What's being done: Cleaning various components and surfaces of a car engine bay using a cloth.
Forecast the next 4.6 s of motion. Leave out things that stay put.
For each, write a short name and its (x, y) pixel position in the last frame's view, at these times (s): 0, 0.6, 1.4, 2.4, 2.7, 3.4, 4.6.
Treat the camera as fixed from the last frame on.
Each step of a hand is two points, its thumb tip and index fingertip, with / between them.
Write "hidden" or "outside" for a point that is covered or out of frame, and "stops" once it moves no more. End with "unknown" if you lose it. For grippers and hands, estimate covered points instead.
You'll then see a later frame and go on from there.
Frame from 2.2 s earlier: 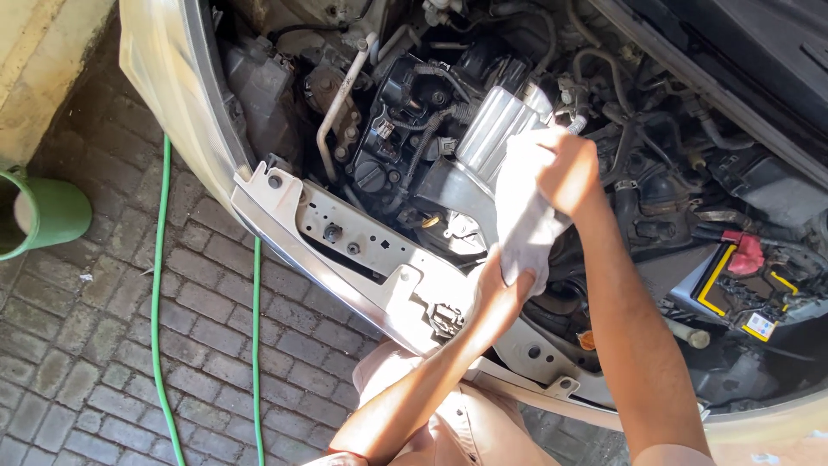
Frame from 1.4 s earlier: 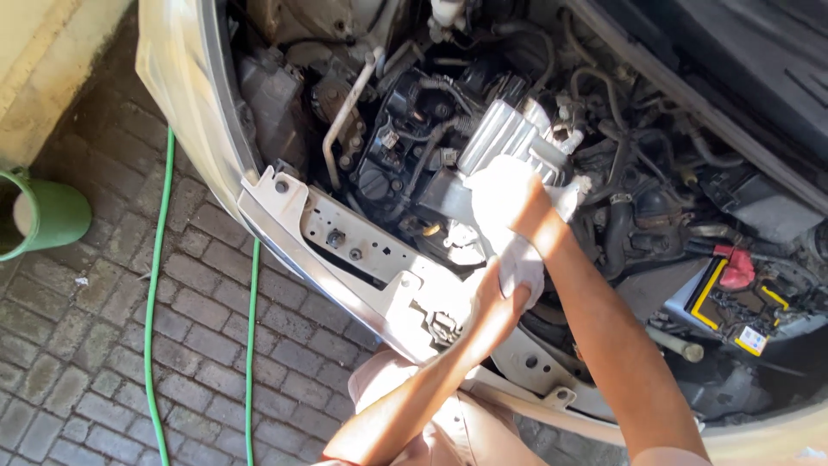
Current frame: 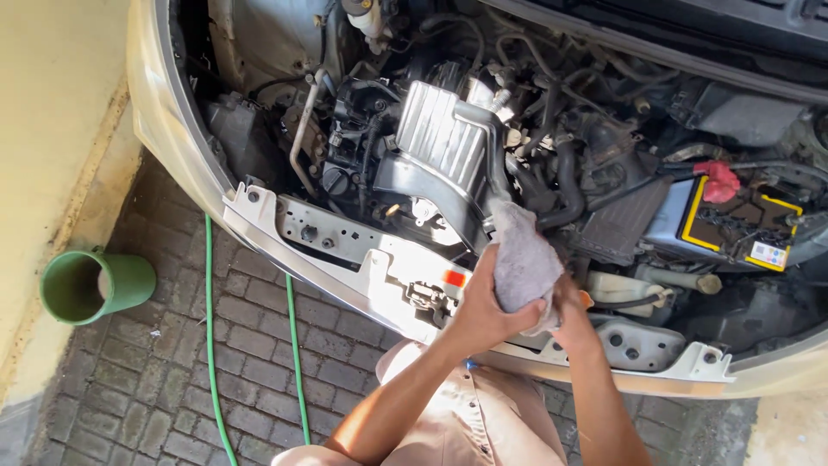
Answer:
grey cleaning cloth: (525, 263) (638, 328) (749, 405) (604, 343) (578, 317) (590, 316) (564, 322)
left hand: (541, 308)/(522, 251) (668, 391)/(648, 338) (699, 434)/(682, 408) (589, 340)/(577, 327) (593, 308)/(575, 282) (599, 312)/(587, 275) (564, 308)/(563, 292)
right hand: (545, 292)/(540, 249) (648, 356)/(651, 339) (784, 406)/(782, 390) (609, 354)/(622, 340) (592, 289)/(599, 280) (610, 295)/(615, 303) (574, 290)/(574, 291)

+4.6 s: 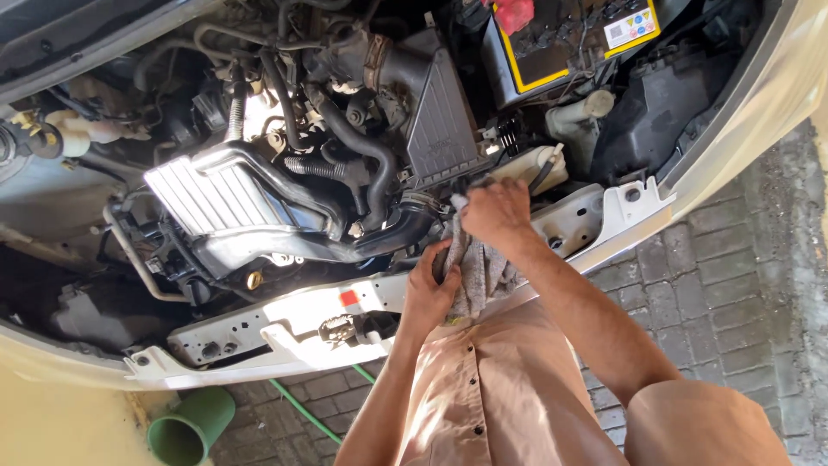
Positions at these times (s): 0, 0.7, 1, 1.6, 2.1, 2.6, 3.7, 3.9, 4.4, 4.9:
grey cleaning cloth: (476, 263) (462, 262) (471, 252) (520, 205) (511, 202) (506, 207) (515, 206) (530, 201) stops
left hand: (453, 268)/(447, 245) (449, 271)/(442, 245) (463, 273)/(453, 239) (517, 239)/(508, 207) (529, 221)/(521, 191) (524, 220)/(518, 189) (531, 216)/(526, 186) (525, 236)/(528, 198) (530, 236)/(530, 194) (534, 232)/(535, 194)
right hand: (470, 212)/(475, 206) (458, 201)/(474, 179) (485, 192)/(488, 180) (519, 141)/(514, 114) (478, 117)/(480, 138) (457, 125)/(457, 130) (482, 134)/(489, 134) (536, 138)/(541, 132) (510, 117)/(508, 108) (497, 121)/(492, 107)

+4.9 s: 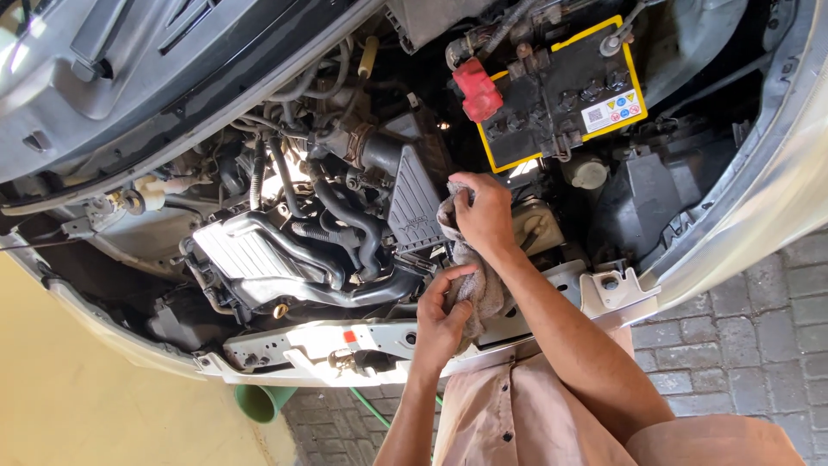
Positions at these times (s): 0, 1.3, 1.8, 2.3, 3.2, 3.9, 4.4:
grey cleaning cloth: (472, 269) (470, 274) (473, 254) (482, 268) (486, 276) (484, 281) (478, 304)
left hand: (465, 305)/(472, 269) (467, 297)/(473, 265) (466, 296)/(474, 263) (474, 296)/(482, 262) (474, 293)/(481, 261) (470, 296)/(479, 264) (460, 320)/(471, 288)
right hand: (458, 189)/(454, 175) (425, 190)/(425, 182) (439, 182)/(450, 165) (440, 199)/(438, 188) (442, 197)/(443, 187) (448, 206)/(438, 198) (459, 238)/(459, 227)

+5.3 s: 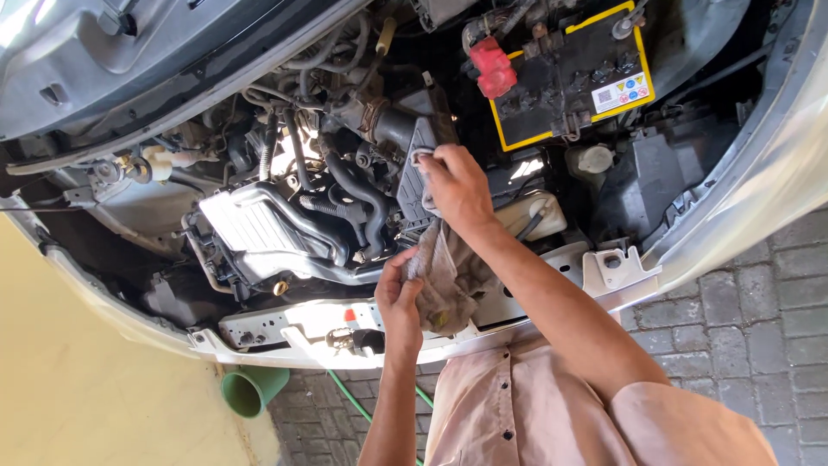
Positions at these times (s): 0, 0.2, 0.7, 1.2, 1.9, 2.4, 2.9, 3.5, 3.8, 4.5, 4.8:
grey cleaning cloth: (448, 265) (443, 291) (456, 262) (461, 229) (463, 223) (472, 213) (473, 214) (480, 245) (489, 238) (519, 207) (520, 206)
left hand: (421, 286)/(420, 253) (415, 286)/(413, 258) (408, 282)/(414, 252) (427, 213)/(425, 190) (420, 206)/(421, 186) (429, 202)/(429, 183) (426, 200)/(426, 185) (439, 263)/(459, 241) (449, 242)/(453, 216) (451, 216)/(450, 190) (452, 213)/(451, 189)
right hand: (425, 181)/(424, 167) (435, 227)/(428, 218) (502, 237)/(489, 211) (461, 141)/(459, 133) (459, 135)/(455, 129) (461, 135)/(458, 126) (458, 144)/(453, 136) (503, 259)/(502, 226) (518, 241)/(523, 242) (475, 165)/(480, 141) (467, 152)/(467, 131)

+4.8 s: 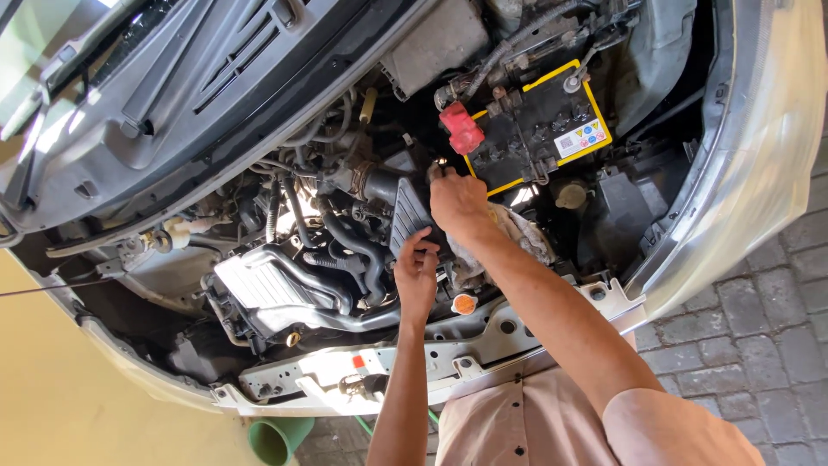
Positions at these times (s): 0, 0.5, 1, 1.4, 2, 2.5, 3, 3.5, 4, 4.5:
grey cleaning cloth: (498, 239) (498, 237) (499, 238) (502, 237) (499, 230) (499, 241) (511, 238) (511, 231) (483, 263) (460, 297)
left hand: (432, 253)/(429, 231) (430, 252)/(428, 229) (434, 249)/(432, 231) (433, 249)/(431, 232) (429, 248)/(428, 232) (430, 248)/(430, 231) (430, 258)/(424, 241) (431, 264)/(419, 245) (435, 269)/(433, 254) (444, 299)/(442, 287)
right hand: (442, 193)/(440, 174) (442, 183)/(439, 173) (438, 178)/(435, 165) (439, 172)/(439, 164) (435, 171)/(427, 160) (433, 189)/(419, 177) (424, 208)/(407, 192) (430, 217)/(419, 205) (464, 283)/(461, 280) (486, 325)/(472, 272)

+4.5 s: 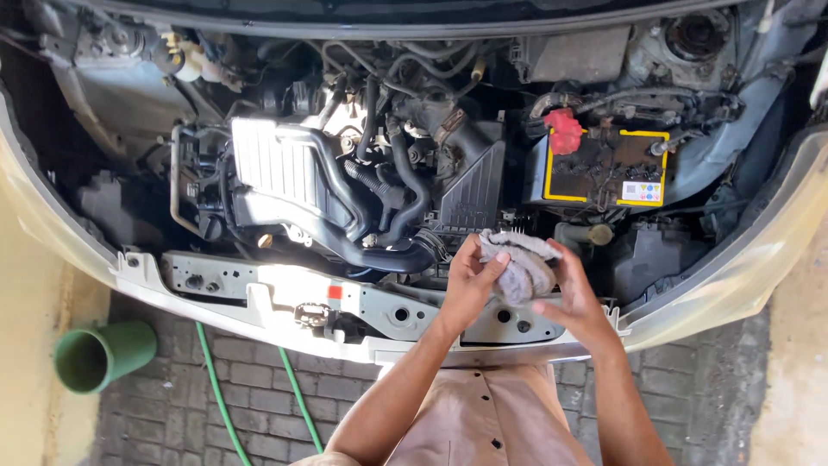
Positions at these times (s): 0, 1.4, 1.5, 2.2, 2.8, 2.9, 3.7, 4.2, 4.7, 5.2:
grey cleaning cloth: (520, 265) (481, 164) (477, 161) (494, 186) (499, 193) (484, 192) (453, 241) (491, 243) (538, 221) (467, 209)
left hand: (511, 258)/(506, 249) (451, 237)/(445, 220) (451, 238)/(446, 220) (449, 239)/(444, 218) (438, 244)/(434, 226) (437, 245)/(434, 226) (425, 248)/(427, 230) (446, 246)/(448, 233) (508, 293)/(484, 230) (469, 270)/(471, 249)
right hand: (532, 301)/(541, 250) (472, 198)/(465, 171) (469, 181)/(468, 155) (482, 199)/(472, 176) (505, 203)/(494, 170) (483, 207)/(474, 179) (460, 240)/(443, 221) (484, 281)/(463, 262) (546, 221)/(566, 199) (480, 223)/(457, 201)

